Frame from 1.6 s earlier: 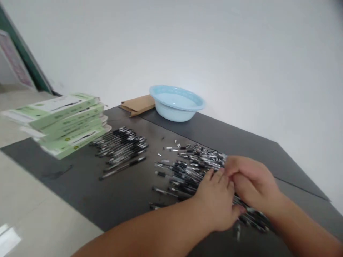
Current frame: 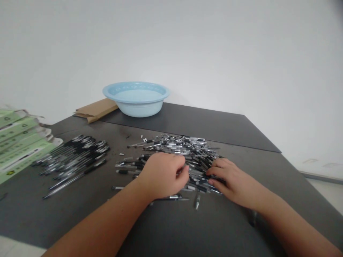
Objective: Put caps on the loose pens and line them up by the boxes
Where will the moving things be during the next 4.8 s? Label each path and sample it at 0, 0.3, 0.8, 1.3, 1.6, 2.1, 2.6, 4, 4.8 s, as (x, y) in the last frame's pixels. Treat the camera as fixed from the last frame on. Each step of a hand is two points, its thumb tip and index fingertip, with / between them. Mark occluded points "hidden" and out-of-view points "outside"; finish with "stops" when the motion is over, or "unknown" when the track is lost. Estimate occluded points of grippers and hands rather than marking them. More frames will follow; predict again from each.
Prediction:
clear pen with black grip: hidden (185, 167) (186, 164) (173, 154) (182, 168) (185, 175) (185, 174) (182, 158) (186, 173)
silver pen tip: hidden hidden hidden hidden hidden hidden hidden (197, 198) (207, 179)
left hand: (186, 167)/(177, 173) (195, 172)/(192, 168) (196, 168)/(195, 165) (180, 147)/(185, 154) (192, 166)/(195, 168) (203, 186)/(195, 171) (202, 184)/(195, 171) (183, 152)/(190, 166) (195, 170)/(194, 183)
right hand: (210, 180)/(206, 176) (210, 177)/(206, 177) (210, 174)/(204, 172) (213, 180)/(208, 182) (211, 178)/(207, 178) (213, 181)/(203, 175) (213, 183)/(204, 178) (202, 197)/(198, 199) (206, 184)/(205, 175)

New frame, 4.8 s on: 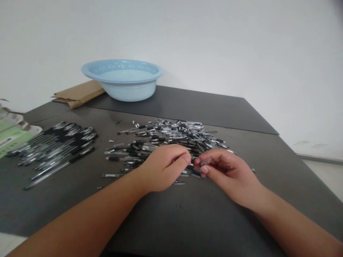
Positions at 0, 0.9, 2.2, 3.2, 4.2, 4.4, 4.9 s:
silver pen tip: (203, 164) (207, 159) (204, 159) (199, 160) stops
left hand: (189, 155)/(189, 168) (193, 162)/(187, 172) (192, 159)/(188, 168) stops
right hand: (202, 169)/(200, 161) (205, 164)/(213, 156) (208, 165)/(206, 160) (206, 166)/(203, 163) (207, 168)/(206, 153) (207, 167)/(205, 153) (206, 169)/(208, 153)

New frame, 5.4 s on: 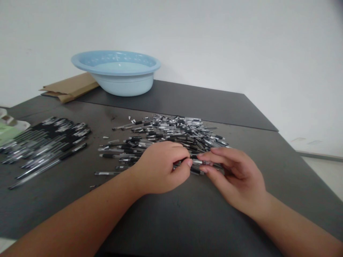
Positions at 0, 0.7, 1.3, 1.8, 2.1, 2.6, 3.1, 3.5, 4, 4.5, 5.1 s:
clear pen with black grip: (180, 162) (177, 156) (178, 156) (178, 157) (180, 156) (180, 161) (184, 167) (188, 168) (188, 168) (181, 165) (181, 161)
silver pen tip: (197, 162) (213, 151) (209, 149) hidden hidden hidden hidden hidden hidden hidden hidden
silver pen tip: hidden hidden hidden hidden hidden hidden hidden (129, 120) (129, 120) (196, 131) (204, 160)
left hand: (188, 161)/(181, 170) (186, 155)/(178, 164) (187, 155)/(177, 164) (187, 155)/(177, 164) (187, 156)/(177, 165) (187, 159)/(178, 166) (190, 168)/(181, 173) (192, 169)/(184, 170) (192, 171)/(187, 166) (187, 164)/(180, 168) (188, 160)/(182, 168)
right hand: (205, 171)/(212, 151) (219, 157)/(225, 142) (209, 153)/(212, 152) (204, 159)/(205, 160) (202, 159)/(203, 160) (200, 159)/(201, 161) (158, 100)/(157, 98) (129, 122)/(134, 120) (128, 127)/(129, 123) (195, 128)/(194, 128) (208, 163)/(213, 153)

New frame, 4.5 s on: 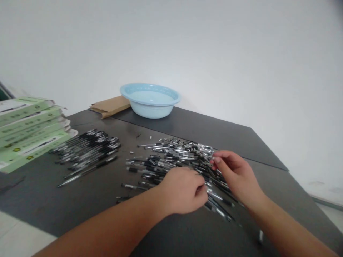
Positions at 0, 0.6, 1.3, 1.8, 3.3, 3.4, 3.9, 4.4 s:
clear pen with black grip: (198, 188) (198, 184) (204, 185) (207, 190) (202, 187) (203, 188) (206, 193) (206, 190)
silver pen tip: (214, 159) (220, 187) (214, 187) (214, 192) hidden hidden hidden hidden
left hand: (204, 188)/(197, 191) (205, 184)/(199, 192) (207, 188)/(208, 189) (209, 193)/(210, 194) (211, 191)/(207, 189) (213, 195)/(204, 191) stops
right hand: (214, 157)/(212, 156) (224, 190)/(229, 181) (220, 192)/(217, 189) (218, 198)/(215, 199) (233, 172)/(229, 166) (222, 158)/(218, 153) (181, 143)/(181, 139) (184, 148)/(184, 144)

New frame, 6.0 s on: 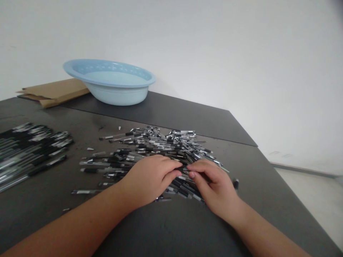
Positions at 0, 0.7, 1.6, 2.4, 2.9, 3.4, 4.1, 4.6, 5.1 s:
clear pen with black grip: (177, 168) (180, 170) (31, 167) (36, 156) hidden hidden hidden hidden hidden
pile of loose pens and parts: (154, 153) (154, 153) (154, 153) (154, 153) (169, 160) (165, 159) (159, 155) (157, 153) (157, 153)
left hand: (179, 173)/(181, 167) (180, 173)/(180, 170) (59, 163)/(43, 136) (55, 151)/(30, 131) (164, 192)/(164, 152) (170, 199)/(173, 156) (173, 199)/(184, 177) unknown
right hand: (192, 173)/(188, 170) (190, 174)/(185, 162) (188, 191)/(187, 161) (195, 180)/(191, 155) (216, 145)/(214, 140) (220, 183)/(221, 159) (190, 188)/(196, 158) (208, 172)/(205, 160) (210, 171)/(209, 174)

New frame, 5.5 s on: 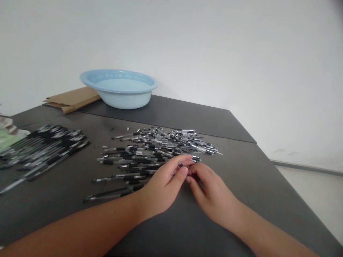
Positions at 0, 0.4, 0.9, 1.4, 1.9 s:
clear pen barrel with black grip: (182, 166) (170, 161) (174, 166) (168, 165) (168, 164)
left hand: (186, 169)/(192, 160) (173, 160)/(182, 161) (180, 168)/(182, 169) (175, 166)/(175, 165) (176, 164)/(177, 166)
right hand: (190, 180)/(185, 180) (204, 165)/(201, 166) (205, 163)/(203, 166) (211, 172)/(206, 172) (214, 171)/(209, 170)

